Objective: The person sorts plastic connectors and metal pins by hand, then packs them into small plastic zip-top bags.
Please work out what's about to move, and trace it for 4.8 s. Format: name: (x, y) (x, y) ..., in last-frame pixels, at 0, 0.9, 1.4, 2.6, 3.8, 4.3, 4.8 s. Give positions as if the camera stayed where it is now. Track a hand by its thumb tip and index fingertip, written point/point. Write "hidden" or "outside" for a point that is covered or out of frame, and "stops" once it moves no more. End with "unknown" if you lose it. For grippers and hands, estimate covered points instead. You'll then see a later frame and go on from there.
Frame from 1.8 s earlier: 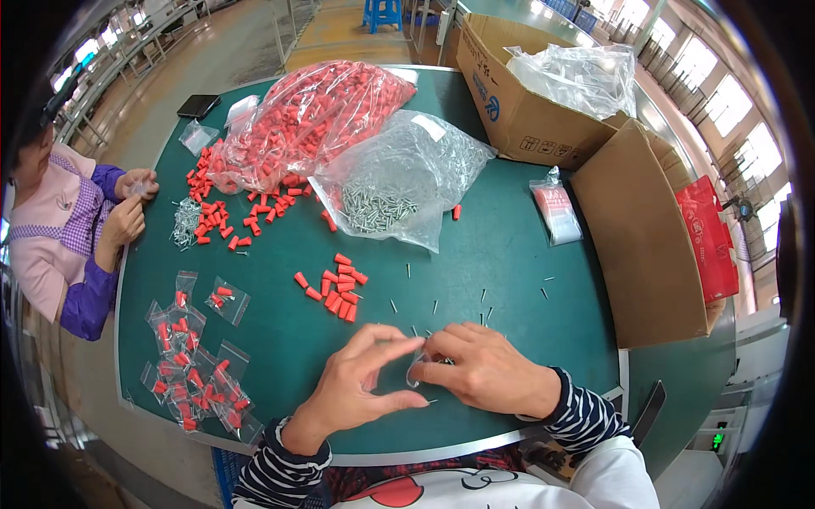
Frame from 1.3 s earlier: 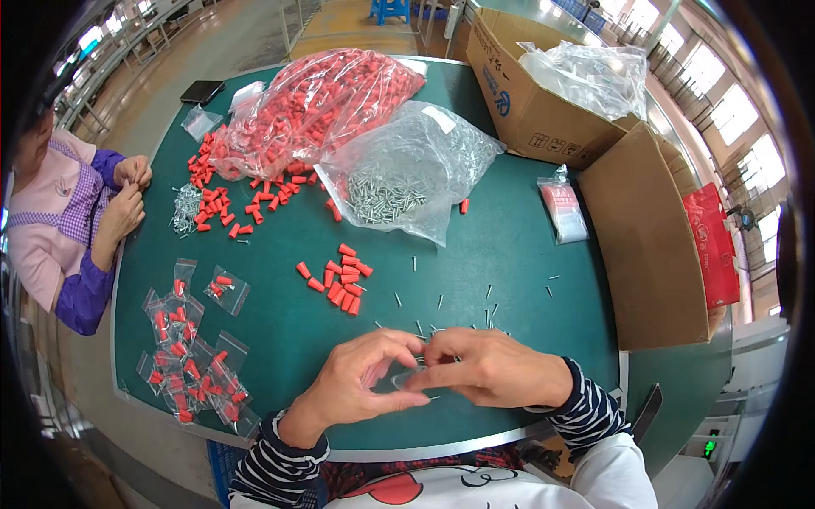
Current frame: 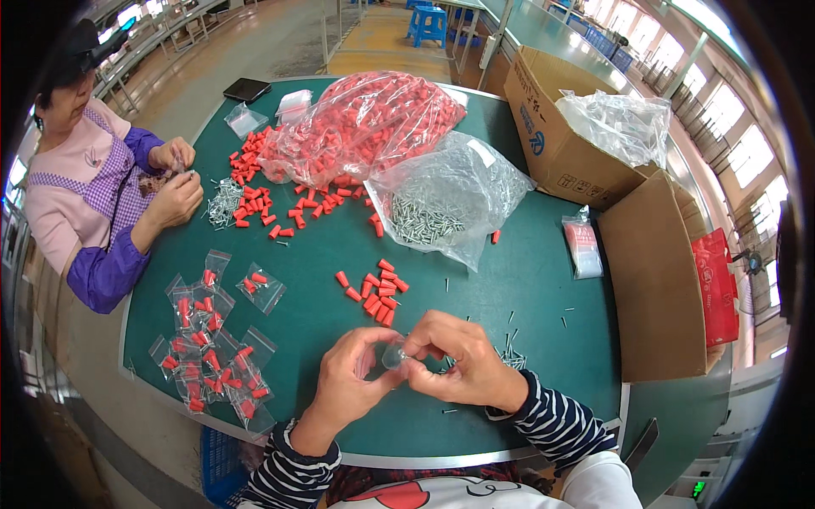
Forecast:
small clear zip-top bag: (395, 358) (396, 351) (396, 345) (407, 356) (220, 432) stops
stack of empty clear zip-top bags: hidden hidden hidden (359, 367) (354, 363) (381, 370) (386, 379)
pair of red plastic connectors: hidden (396, 304) (411, 313) (408, 360) hidden (217, 423) (217, 423)
left hand: (406, 369)/(390, 335) (403, 365)/(384, 338) (405, 361)/(384, 332) (393, 356)/(390, 351) (390, 348)/(382, 342) (422, 376)/(391, 376) (437, 391)/(383, 382)
right hand: (410, 366)/(413, 355) (401, 309)/(393, 297) (417, 326)/(415, 312) (423, 354)/(423, 350) (422, 343)/(415, 312) (414, 378)/(411, 366) (413, 396)/(407, 378)

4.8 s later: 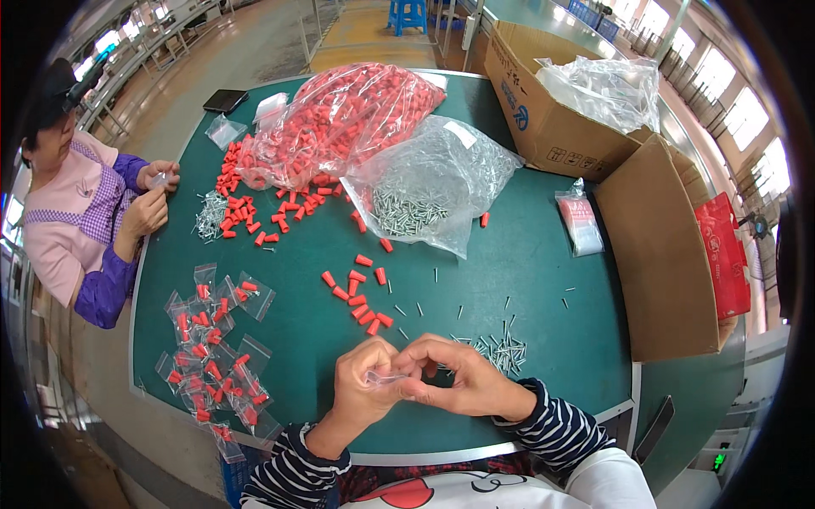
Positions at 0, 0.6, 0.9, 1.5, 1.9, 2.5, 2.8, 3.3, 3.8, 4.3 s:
small clear zip-top bag: (392, 379) (417, 362) (416, 350) (410, 338) (415, 325) (412, 324) (414, 342) (420, 355) (414, 356) (411, 354)
stack of empty clear zip-top bags: (376, 378) (364, 364) (372, 363) (370, 349) (373, 350) hidden hidden hidden hidden hidden
left hand: (428, 387)/(375, 381) (401, 349)/(404, 342) (408, 358)/(411, 350) (413, 342)/(413, 343) (405, 338)/(402, 336) (407, 345)/(396, 347) (410, 351)/(402, 353) (430, 370)/(428, 326) (428, 375)/(422, 338) (423, 367)/(412, 337)
right hand: (404, 394)/(397, 375) (432, 360)/(435, 353) (431, 349)/(432, 342) (425, 358)/(429, 340) (419, 354)/(426, 339) (427, 354)/(422, 343) (432, 368)/(426, 353) (449, 386)/(419, 367) (460, 390)/(439, 356) (462, 365)/(462, 351)

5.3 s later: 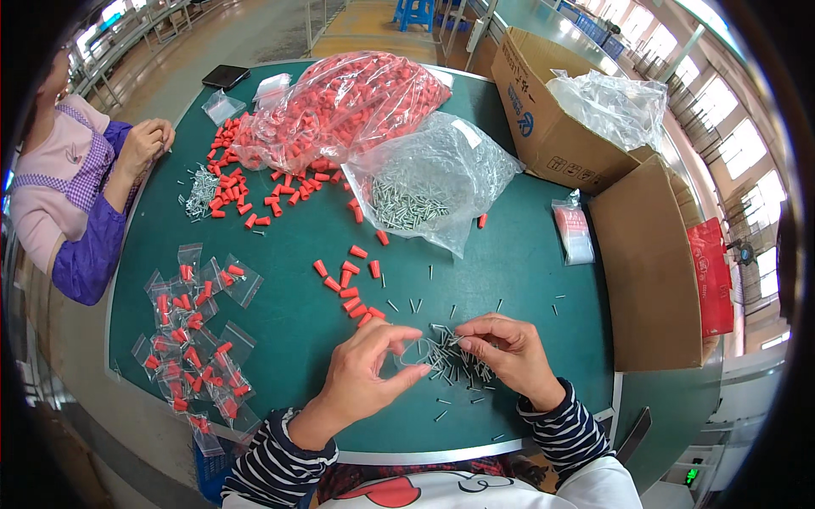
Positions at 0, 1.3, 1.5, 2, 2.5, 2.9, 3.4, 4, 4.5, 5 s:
small clear zip-top bag: (410, 354) (414, 350) (408, 358) (389, 341) (387, 335) (397, 341) (396, 344) (302, 354) hidden hidden
small clear zip-top bag: hidden hidden hidden hidden hidden hidden hidden hidden (386, 375) (404, 372)
stack of empty clear zip-top bags: hidden hidden hidden hidden (361, 351) (348, 355) (353, 361) (362, 373) (355, 361) (356, 363)
pair of red plastic connectors: hidden hidden (375, 267) (375, 265) (388, 342) (398, 351) (399, 348) (304, 363) hidden hidden
left hand: (423, 370)/(417, 334) (423, 367)/(410, 332) (422, 376)/(409, 344) (408, 359)/(388, 326) (404, 355)/(379, 324) (395, 348)/(376, 338) (387, 345)/(382, 341) (367, 338)/(374, 313) (392, 351)/(393, 345) (398, 356)/(398, 349)
right hand: (463, 345)/(456, 333) (425, 328)/(414, 312) (380, 277)/(370, 258) (384, 273)/(373, 262) (418, 349)/(406, 321) (408, 347)/(402, 338) (415, 341)/(416, 341) (358, 344)/(332, 321) (395, 377)/(395, 362) (412, 376)/(413, 370)

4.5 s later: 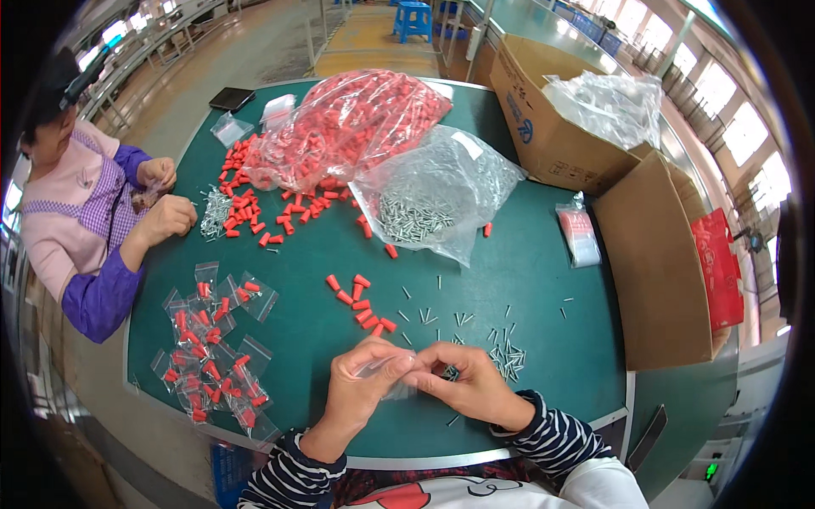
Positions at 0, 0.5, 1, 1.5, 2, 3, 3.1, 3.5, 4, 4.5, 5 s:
small clear zip-top bag: (400, 382) (410, 379) (405, 369) (411, 365) (411, 367) (409, 376) (410, 374) (409, 364) (432, 395) (420, 381) (399, 358)
stack of empty clear zip-top bags: (369, 369) (371, 371) (374, 376) (369, 373) (372, 385) (387, 380) (387, 379) (385, 375) (413, 403) (400, 391) (383, 373)
pair of red plastic connectors: hidden hidden hidden hidden hidden hidden hidden hidden (372, 323) (387, 326) (413, 352)
small metal pins: hidden hidden hidden hidden hidden (448, 311) (449, 310) (419, 364) hidden hidden hidden
left hand: (405, 359)/(406, 353) (410, 364)/(410, 357) (417, 379)/(400, 373) (402, 363)/(399, 363) (406, 376)/(398, 372) (432, 395)/(422, 362) (433, 391)/(419, 358) (429, 380)/(413, 345) (451, 408)/(440, 381) (443, 396)/(429, 367) (427, 372)/(405, 341)
right hand: (408, 383)/(408, 369) (425, 383)/(426, 377) (426, 378)/(424, 369) (428, 380)/(432, 373) (434, 395)/(422, 377) (458, 320)/(461, 314) (463, 320)/(461, 313) (425, 369)/(423, 358) (385, 343)/(370, 332) (397, 341)/(386, 330) (429, 358)/(416, 344)

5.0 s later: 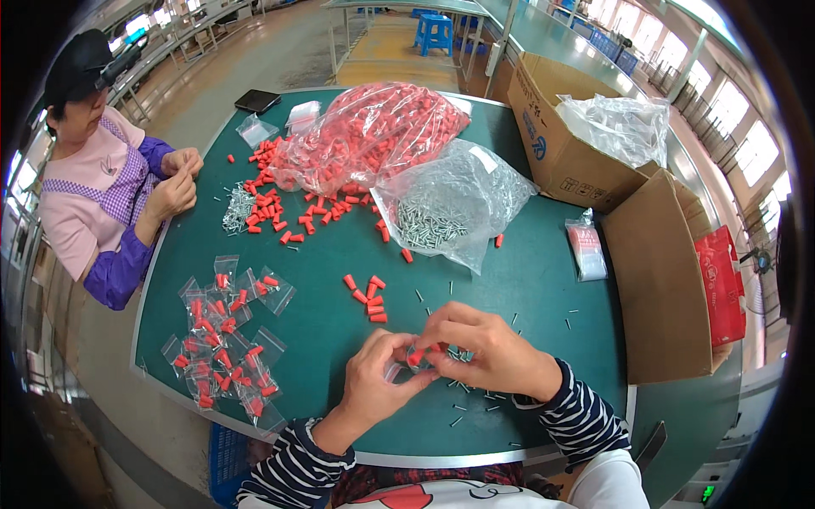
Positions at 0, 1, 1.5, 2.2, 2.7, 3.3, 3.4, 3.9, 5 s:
small clear zip-top bag: (407, 360) (425, 357) (424, 359) (447, 361) (306, 339) (293, 360) stops
small clear zip-top bag: hidden hidden hidden hidden hidden (407, 375) (414, 376) (414, 361) (424, 359)
pair of red plastic connectors: (422, 354) hidden hidden hidden (306, 350) (281, 366) stops
left hand: (434, 373)/(415, 341) (417, 359)/(408, 353) (423, 359)/(416, 348) (426, 369)/(426, 361) (385, 333)/(392, 322) (423, 365)/(420, 359) (417, 363)/(420, 360) (417, 369)/(407, 365) (407, 361)/(406, 360)
right hand: (437, 357)/(426, 343) (439, 356)/(435, 344) (443, 354)/(444, 350) (440, 362)/(440, 358) (368, 346)/(341, 307) (420, 382)/(422, 370) (427, 377)/(428, 371) (446, 367)/(445, 357) (435, 378)/(438, 371)

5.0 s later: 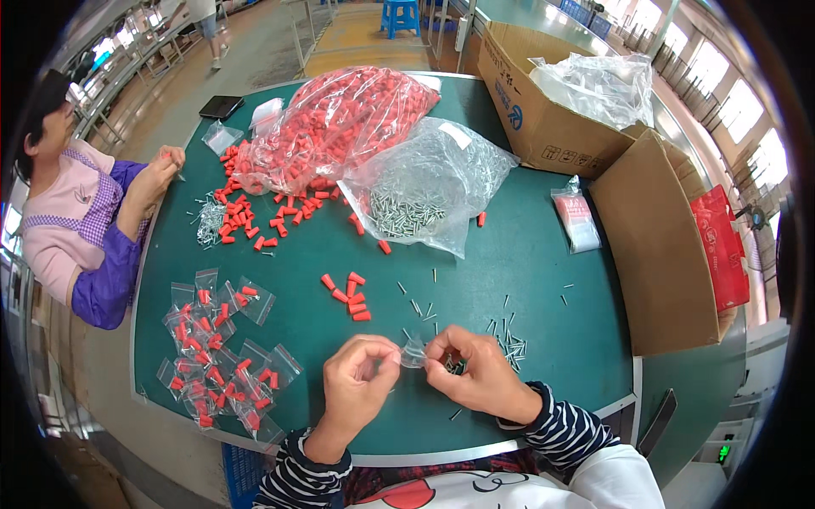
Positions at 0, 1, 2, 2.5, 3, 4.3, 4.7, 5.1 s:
small clear zip-top bag: (413, 354) (413, 382) (396, 353) (390, 351) (420, 383) (384, 342) (402, 354) (413, 346)
stack of empty clear zip-top bags: (369, 369) (392, 392) (373, 366) (365, 365) (394, 392) (363, 357) (373, 359) (370, 364)
pair of red plastic connectors: hidden hidden hidden hidden (356, 311) (385, 347) hidden hidden
left hand: (396, 358)/(394, 357) (425, 386)/(420, 355) (405, 366)/(393, 331) (403, 366)/(387, 327) (428, 395)/(428, 362) (397, 353)/(380, 327) (409, 354)/(394, 347) (401, 352)/(399, 346)
right hand: (426, 373)/(428, 366) (446, 398)/(420, 384) (423, 322)/(426, 313) (414, 329)/(409, 319) (367, 322)/(357, 314) (422, 338)/(403, 316) (408, 358)/(405, 352) (424, 347)/(425, 338)

